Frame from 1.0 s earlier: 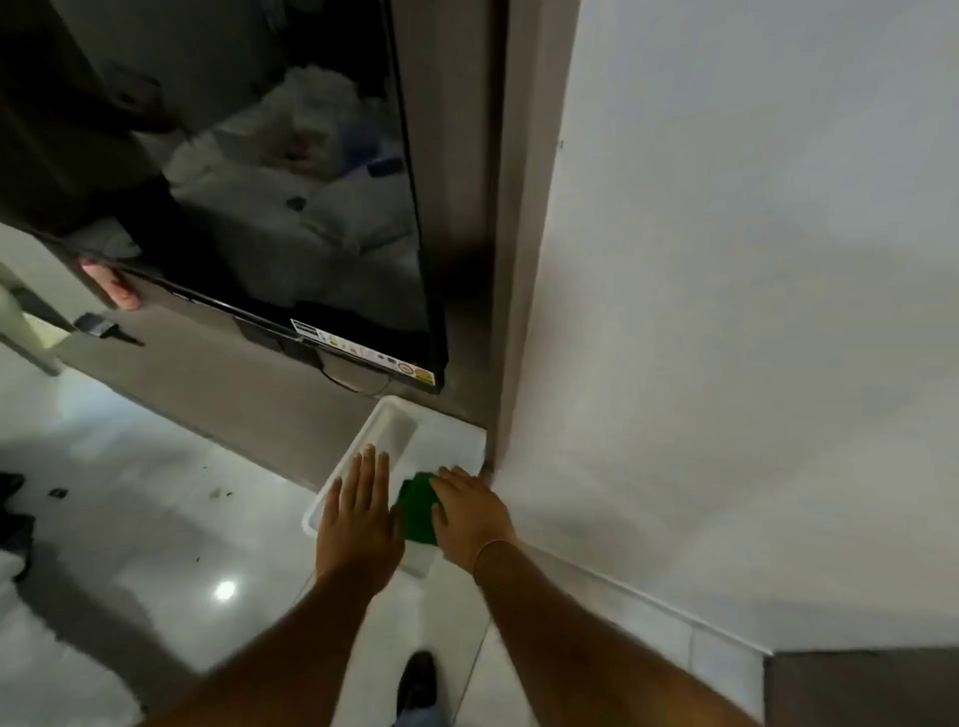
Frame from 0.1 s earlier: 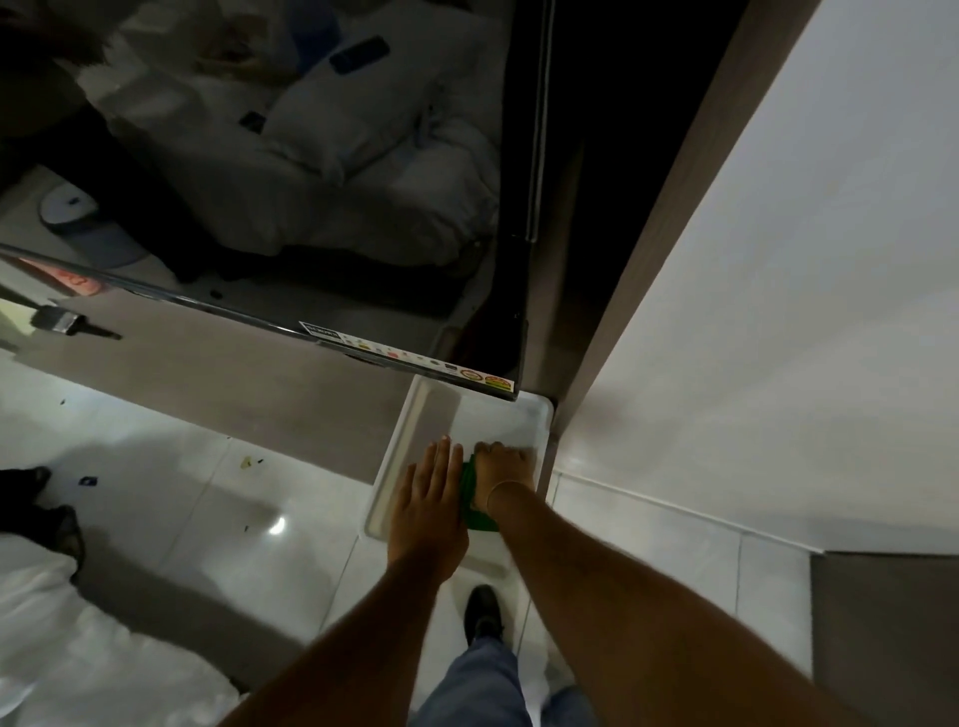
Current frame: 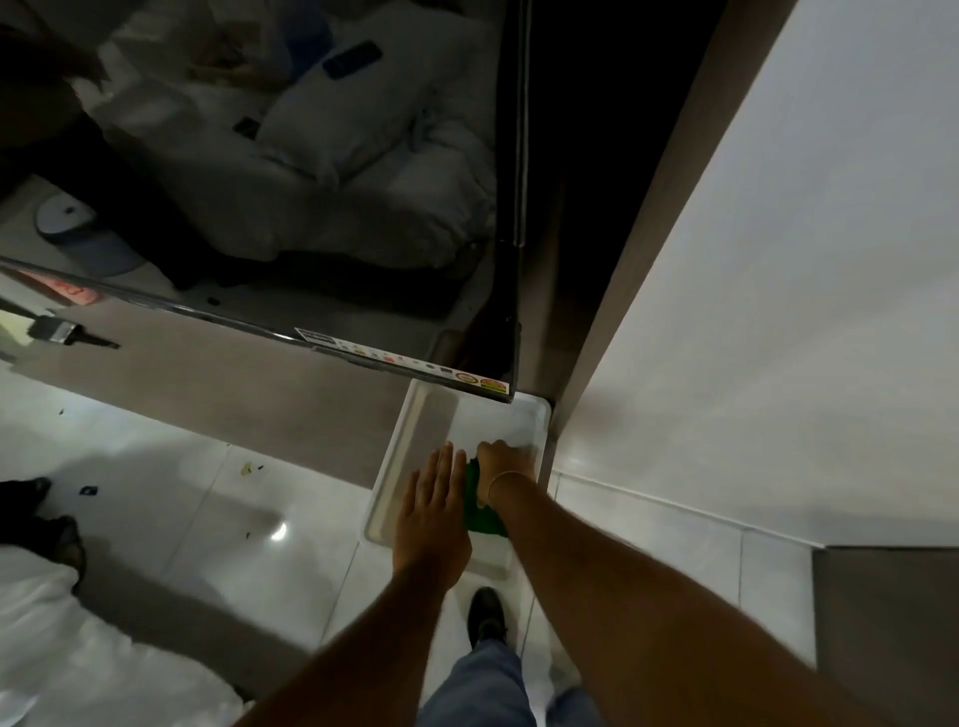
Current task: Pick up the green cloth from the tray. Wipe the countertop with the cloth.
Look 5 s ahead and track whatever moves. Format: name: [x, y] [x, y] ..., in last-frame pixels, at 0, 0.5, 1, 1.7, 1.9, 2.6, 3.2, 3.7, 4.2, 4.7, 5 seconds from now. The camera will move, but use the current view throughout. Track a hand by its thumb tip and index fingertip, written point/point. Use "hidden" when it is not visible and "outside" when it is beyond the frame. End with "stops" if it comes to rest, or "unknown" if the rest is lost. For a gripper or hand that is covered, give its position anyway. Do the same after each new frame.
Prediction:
green cloth: [478, 499] [570, 463] outside outside outside outside outside outside outside outside outside
left hand: [452, 511]/[454, 451] [554, 458]/[550, 406] [919, 618]/[907, 536] outside outside outside outside outside outside outside outside
right hand: [478, 484]/[486, 467] [553, 462]/[554, 445] outside outside outside outside outside outside outside outside outside

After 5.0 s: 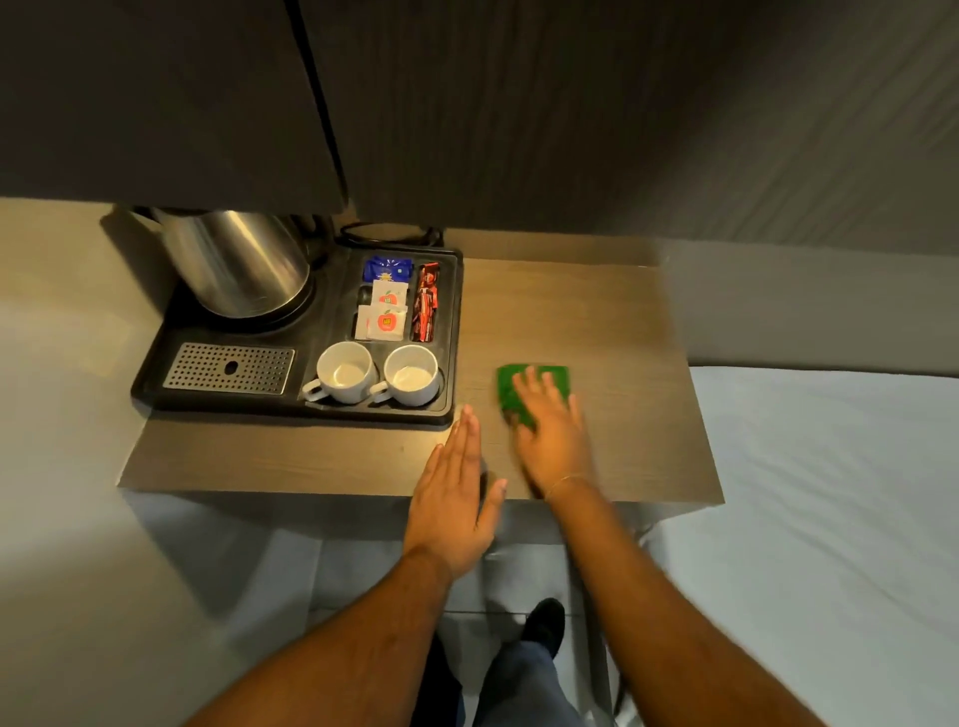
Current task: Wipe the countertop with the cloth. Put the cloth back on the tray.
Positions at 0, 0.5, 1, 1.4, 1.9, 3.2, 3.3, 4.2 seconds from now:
green cloth: [529, 388] [653, 382] [589, 457] [622, 306] [621, 435] [181, 541] [110, 672] hidden
left hand: [500, 477]/[470, 416] [509, 484]/[486, 424] [508, 477]/[482, 421] [510, 467]/[478, 415] [505, 463]/[475, 412] outside/[48, 696] outside unknown
right hand: [527, 420]/[527, 371] [642, 396]/[657, 367] [598, 504]/[580, 441] [606, 321]/[618, 293] [621, 482]/[613, 421] [219, 560]/[188, 510] [132, 690]/[104, 655] unknown

